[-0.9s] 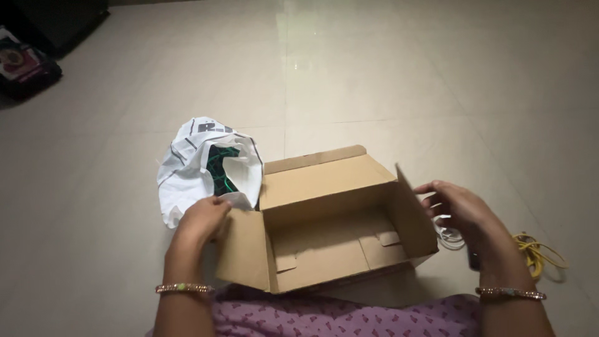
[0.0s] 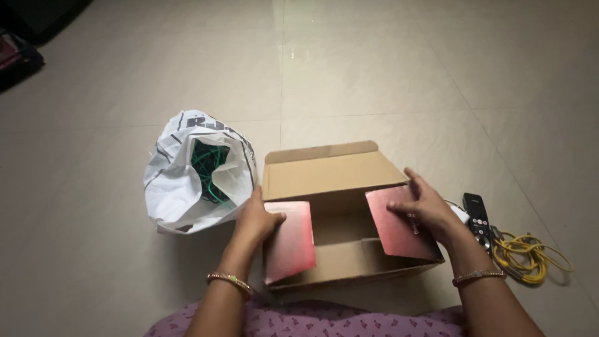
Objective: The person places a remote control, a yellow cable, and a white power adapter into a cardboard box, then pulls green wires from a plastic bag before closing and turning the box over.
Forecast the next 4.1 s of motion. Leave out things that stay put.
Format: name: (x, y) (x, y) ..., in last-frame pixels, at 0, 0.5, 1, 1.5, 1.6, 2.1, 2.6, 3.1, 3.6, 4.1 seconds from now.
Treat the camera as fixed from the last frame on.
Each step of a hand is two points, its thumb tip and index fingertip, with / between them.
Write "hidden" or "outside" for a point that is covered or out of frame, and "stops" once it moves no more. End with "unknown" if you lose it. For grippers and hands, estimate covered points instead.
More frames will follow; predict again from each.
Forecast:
red cardboard shoe box: (344, 223) (349, 220) (352, 218) (356, 244) (357, 240) (358, 208) (355, 194) (354, 188) stops
left hand: (285, 216)/(259, 186) (289, 212)/(270, 181) (264, 190)/(269, 184) (260, 216)/(257, 193) (266, 233)/(264, 191) (285, 230)/(282, 183) (294, 220)/(291, 184) (292, 218)/(287, 195) (295, 210)/(289, 203) (300, 203)/(290, 190)
right hand: (391, 205)/(409, 170) (409, 194)/(413, 180) (422, 187)/(416, 180) (451, 189)/(429, 188) (445, 214)/(425, 190) (428, 227)/(424, 171) (426, 200)/(426, 172) (416, 201)/(425, 187) (416, 192)/(422, 190) (422, 188)/(421, 180)

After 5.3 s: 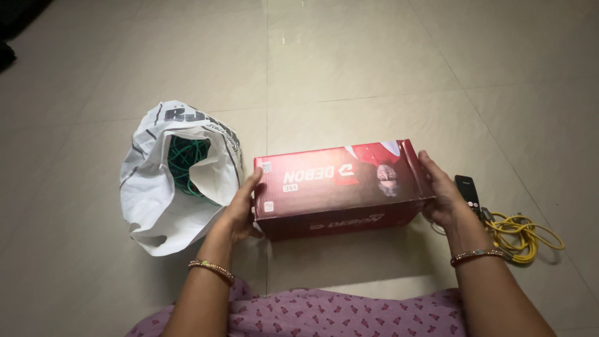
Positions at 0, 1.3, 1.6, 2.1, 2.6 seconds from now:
red cardboard shoe box: (341, 187) (346, 169) (337, 171) (319, 171) (312, 172)
left hand: (256, 170)/(261, 180) (270, 169)/(287, 174) (283, 159)/(280, 110) (256, 162)/(256, 123) (242, 171)/(251, 133)
right hand: (425, 153)/(407, 164) (335, 193)/(328, 177) (331, 194)/(322, 181) (348, 213)/(347, 171) (357, 235)/(337, 214)

